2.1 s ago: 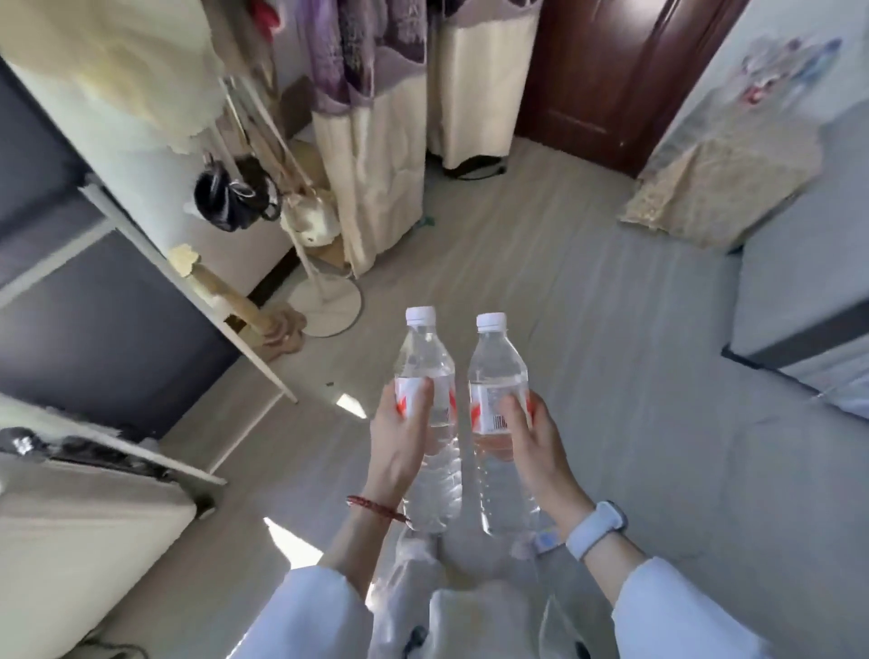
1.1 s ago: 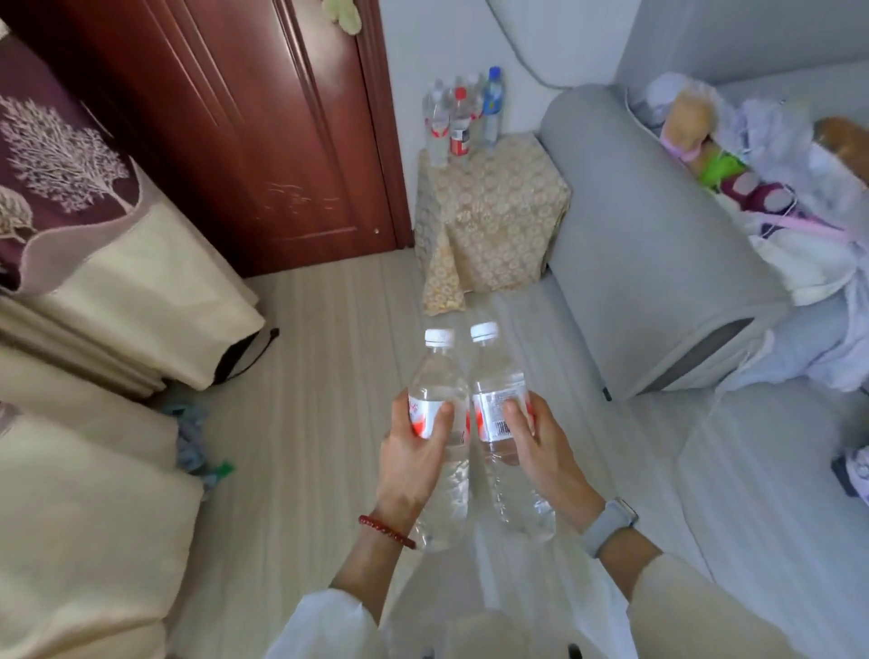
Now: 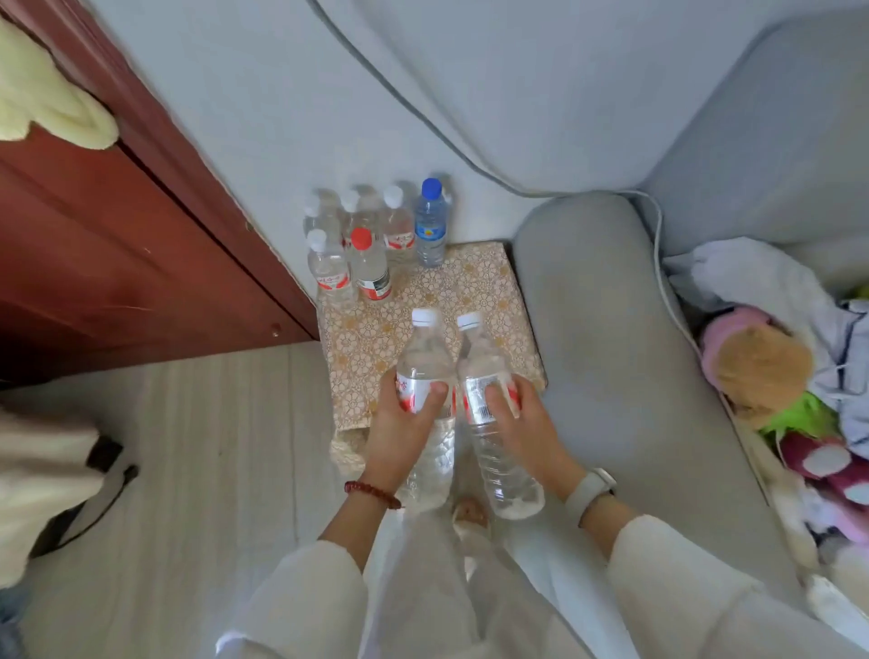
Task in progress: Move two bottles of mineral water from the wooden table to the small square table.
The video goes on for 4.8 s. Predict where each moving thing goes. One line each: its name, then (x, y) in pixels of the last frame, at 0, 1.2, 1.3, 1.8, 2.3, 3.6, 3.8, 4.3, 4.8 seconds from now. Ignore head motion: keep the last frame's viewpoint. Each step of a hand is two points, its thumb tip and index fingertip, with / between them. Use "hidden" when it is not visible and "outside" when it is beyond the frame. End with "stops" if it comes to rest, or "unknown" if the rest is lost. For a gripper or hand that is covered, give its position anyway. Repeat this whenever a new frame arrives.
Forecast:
white-capped water bottle with red and white label: (426, 405) (414, 258) (414, 258) (408, 242) (410, 241) hidden hidden hidden hidden
white-capped water bottle with red and white label: (493, 412) (453, 258) (454, 259) (437, 234) (436, 234) hidden hidden hidden hidden
left hand: (438, 378)/(413, 364) (418, 267)/(405, 246) (415, 268)/(404, 246) (396, 256)/(401, 229) (398, 253)/(398, 226) unknown
right hand: (485, 381)/(489, 373) (453, 262)/(450, 241) (452, 262)/(451, 244) (431, 231)/(440, 221) (428, 235)/(435, 219) outside unknown

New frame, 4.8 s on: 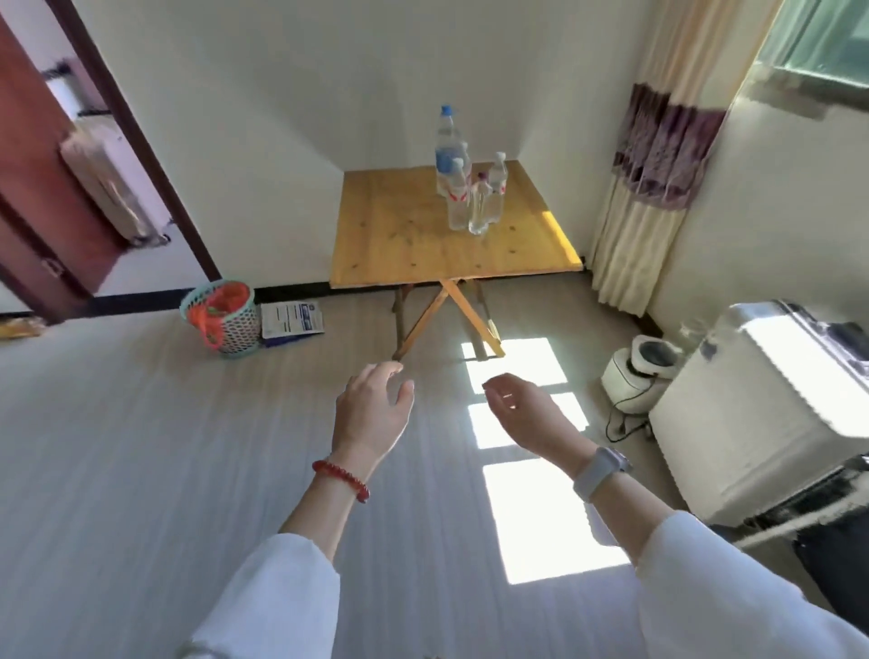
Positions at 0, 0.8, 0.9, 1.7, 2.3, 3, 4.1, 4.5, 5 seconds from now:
white-capped water bottle with red and white label: (458, 197) (458, 197) (458, 197) (461, 194) (525, 230) (706, 572) hidden hidden hidden
clear bottle with purple cap: (479, 205) (479, 205) (479, 205) (481, 207) (538, 250) (652, 646) hidden hidden hidden
left hand: (407, 388)/(401, 374) (434, 197)/(426, 190) (437, 196)/(428, 190) (465, 191)/(462, 184) (530, 212)/(539, 220) (722, 576)/(793, 588) unknown
right hand: (490, 396)/(485, 397) (479, 193)/(488, 187) (479, 194)/(493, 189) (477, 208)/(492, 209) (542, 244)/(548, 253) (682, 645)/outside unknown

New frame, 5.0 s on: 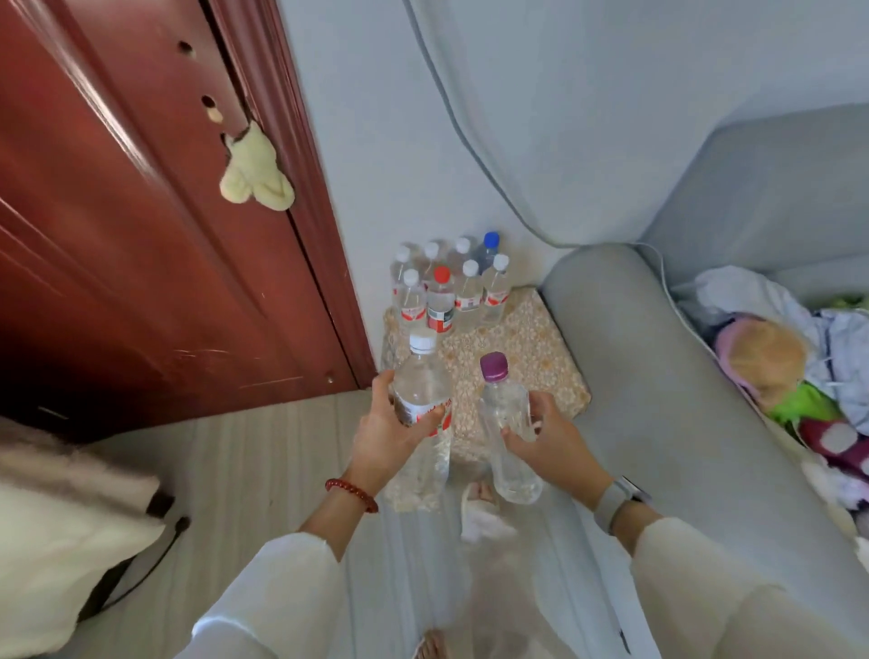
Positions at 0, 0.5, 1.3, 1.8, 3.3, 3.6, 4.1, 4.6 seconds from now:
white-capped water bottle with red and white label: (422, 412) (430, 308) (424, 298) (422, 297) hidden hidden hidden hidden
clear bottle with purple cap: (506, 428) (465, 331) (450, 325) (450, 320) hidden hidden hidden hidden
left hand: (438, 411)/(398, 376) (434, 352)/(418, 323) (421, 343)/(412, 312) (428, 338)/(405, 312) unknown
right hand: (498, 433)/(517, 402) (468, 342)/(467, 317) (452, 332)/(450, 309) (444, 328)/(449, 306) outside unknown

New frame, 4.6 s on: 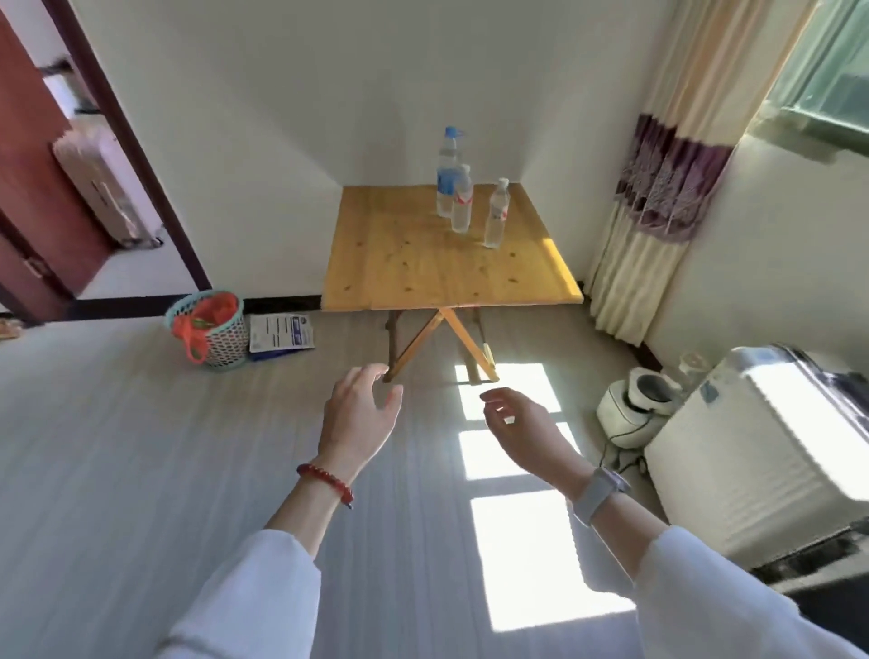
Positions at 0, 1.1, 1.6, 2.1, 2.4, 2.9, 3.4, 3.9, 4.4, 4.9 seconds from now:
white-capped water bottle with red and white label: (462, 200) (462, 200) (468, 199) (498, 213) (544, 260) (685, 546) outside hidden hidden hidden
white-capped water bottle with red and white label: (497, 215) (497, 215) (500, 214) (529, 221) (562, 280) (632, 617) hidden hidden hidden hidden
left hand: (395, 385)/(386, 368) (457, 199)/(445, 184) (474, 199)/(468, 186) (504, 198)/(506, 204) (548, 238)/(552, 250) (700, 530)/(743, 548) unknown
right hand: (487, 409)/(480, 398) (484, 209)/(512, 208) (490, 214)/(506, 212) (518, 213)/(539, 218) (553, 265)/(575, 272) (660, 590)/(679, 643) unknown

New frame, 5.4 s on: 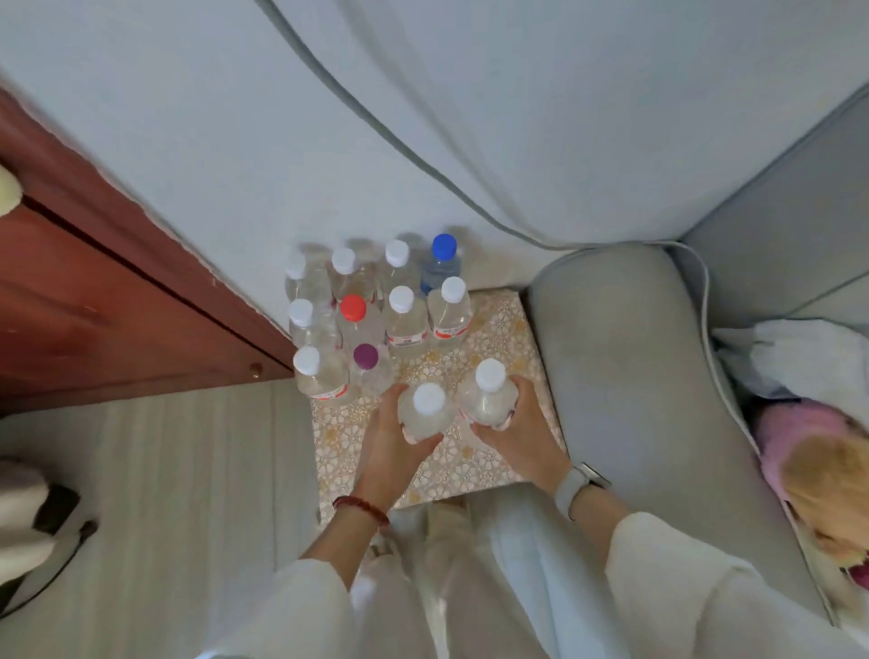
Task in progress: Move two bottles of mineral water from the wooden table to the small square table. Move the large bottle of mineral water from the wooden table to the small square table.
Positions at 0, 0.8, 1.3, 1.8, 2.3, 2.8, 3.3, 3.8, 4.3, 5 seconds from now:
white-capped water bottle with red and white label: (424, 412) (431, 388) (425, 360) (424, 359) (420, 364) (420, 364) hidden hidden hidden hidden
white-capped water bottle with red and white label: (487, 395) (475, 393) (462, 357) (458, 352) (459, 353) (459, 353) hidden hidden hidden hidden
left hand: (441, 438)/(407, 386) (433, 396)/(424, 365) (412, 373)/(408, 342) (413, 373)/(412, 340) (385, 356)/(374, 330) outside unknown
right hand: (469, 427)/(500, 379) (478, 391)/(474, 358) (458, 348)/(469, 329) (452, 346)/(461, 324) (437, 326)/(431, 317) outside unknown

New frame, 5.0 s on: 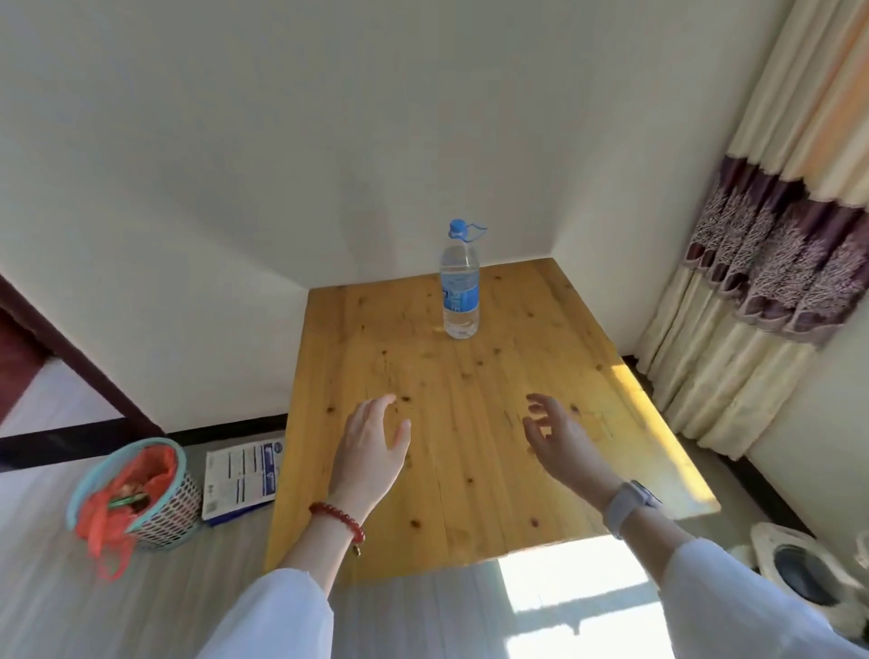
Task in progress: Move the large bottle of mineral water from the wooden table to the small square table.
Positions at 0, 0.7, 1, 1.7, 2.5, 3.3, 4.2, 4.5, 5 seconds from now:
large water bottle with blue cap, handle and label: (460, 283) (461, 273) (458, 273) (521, 384) hidden hidden hidden hidden hidden
left hand: (407, 421)/(394, 394) (458, 273)/(451, 257) (457, 262)/(459, 261) (526, 376)/(526, 370) unknown
right hand: (523, 423)/(527, 400) (461, 298)/(478, 285) (464, 289)/(474, 282) (524, 390)/(547, 387) unknown

